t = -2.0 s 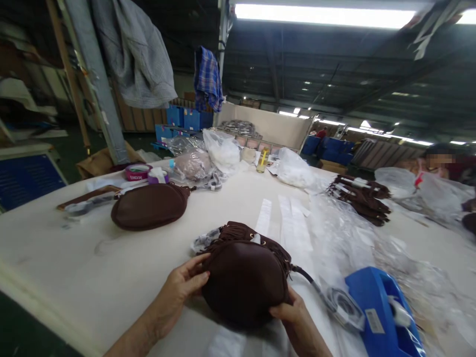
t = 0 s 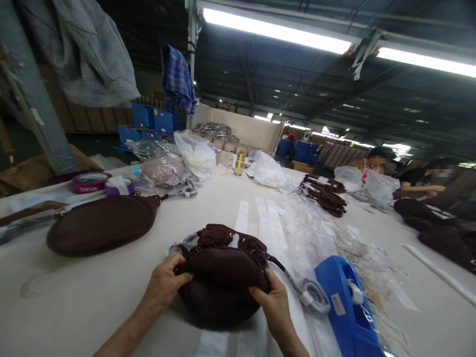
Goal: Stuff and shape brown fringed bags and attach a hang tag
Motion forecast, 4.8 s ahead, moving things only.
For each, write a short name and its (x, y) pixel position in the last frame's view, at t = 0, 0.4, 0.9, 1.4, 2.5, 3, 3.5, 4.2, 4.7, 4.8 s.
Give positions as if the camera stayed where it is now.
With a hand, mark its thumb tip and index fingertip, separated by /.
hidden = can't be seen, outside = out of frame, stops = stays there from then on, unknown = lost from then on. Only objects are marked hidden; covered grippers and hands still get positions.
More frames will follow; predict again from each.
brown fringed bag: (223, 274) (224, 274) (220, 276) (224, 276) (222, 269) (226, 265) (223, 262) (227, 251) (230, 257) (229, 259)
left hand: (192, 272)/(185, 272) (186, 280)/(173, 281) (180, 280)/(182, 276) (175, 282)/(174, 286) (216, 300)/(215, 304) (216, 295)/(222, 289) (188, 298)/(214, 282) (217, 275)/(225, 266) (197, 280)/(200, 269) (188, 273)/(192, 267)
right hand: (250, 285)/(252, 277) (241, 291)/(250, 288) (244, 291)/(249, 289) (252, 291)/(256, 292) (253, 296)/(253, 293) (236, 304)/(230, 301) (240, 318)/(228, 294) (241, 287)/(232, 269) (243, 287)/(232, 281) (243, 288)/(232, 281)

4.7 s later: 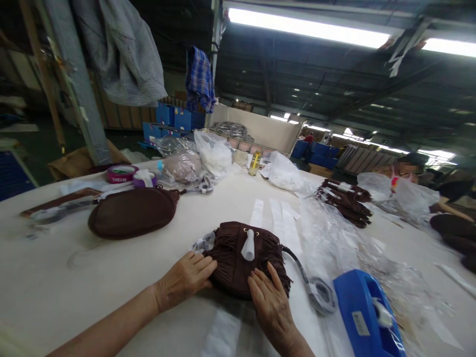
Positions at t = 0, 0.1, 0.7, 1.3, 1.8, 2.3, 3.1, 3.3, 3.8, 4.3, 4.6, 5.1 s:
left hand: (213, 276)/(216, 266) (205, 268)/(208, 262) (213, 279)/(219, 275) (218, 270)/(213, 266) (211, 271)/(215, 262) (205, 275)/(214, 274) (200, 278)/(203, 286) (225, 306)/(240, 291) (229, 278)/(245, 276) (223, 273)/(243, 267) (219, 266)/(239, 259) (217, 266)/(236, 258)
right hand: (258, 290)/(248, 282) (258, 291)/(247, 282) (264, 292)/(251, 280) (266, 294)/(254, 279) (257, 297)/(247, 284) (258, 300)/(249, 283) (254, 297)/(243, 286) (253, 298)/(243, 285) (291, 296)/(283, 285) (275, 293)/(261, 273) (299, 282)/(290, 269) (282, 278)/(277, 271)

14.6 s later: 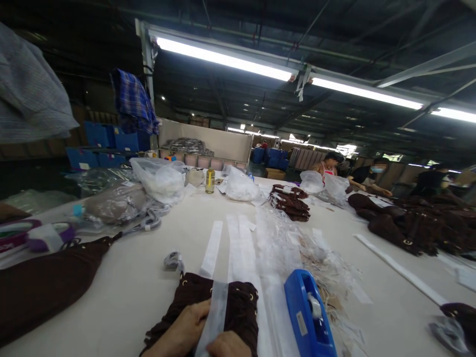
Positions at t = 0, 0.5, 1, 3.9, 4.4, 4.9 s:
brown fringed bag: (212, 319) (209, 324) (208, 340) hidden (206, 313) (204, 316)
translucent white wrapping strip: (216, 315) (214, 326) (211, 327) hidden (205, 300) (215, 286)
left hand: (214, 321)/(221, 326) (207, 323)/(212, 292) (190, 355)/(218, 342) unknown

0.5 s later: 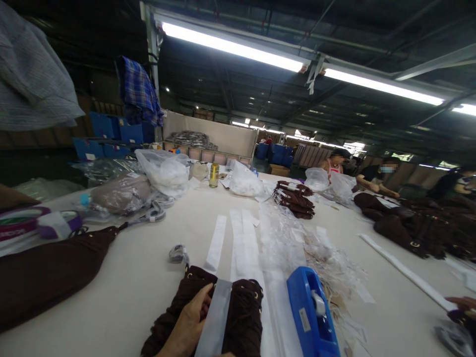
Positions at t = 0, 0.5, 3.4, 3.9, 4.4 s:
brown fringed bag: (212, 317) (211, 333) hidden (209, 306) (207, 309)
translucent white wrapping strip: (216, 317) (213, 318) hidden (207, 292) (218, 279)
left hand: (210, 316)/(215, 286) (193, 346)/(221, 335) unknown

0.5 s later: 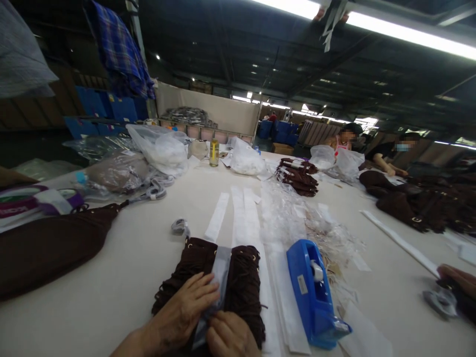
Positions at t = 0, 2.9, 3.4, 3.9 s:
brown fringed bag: (214, 294) hidden (212, 272) (210, 274)
translucent white wrapping strip: (218, 281) hidden (211, 260) (221, 249)

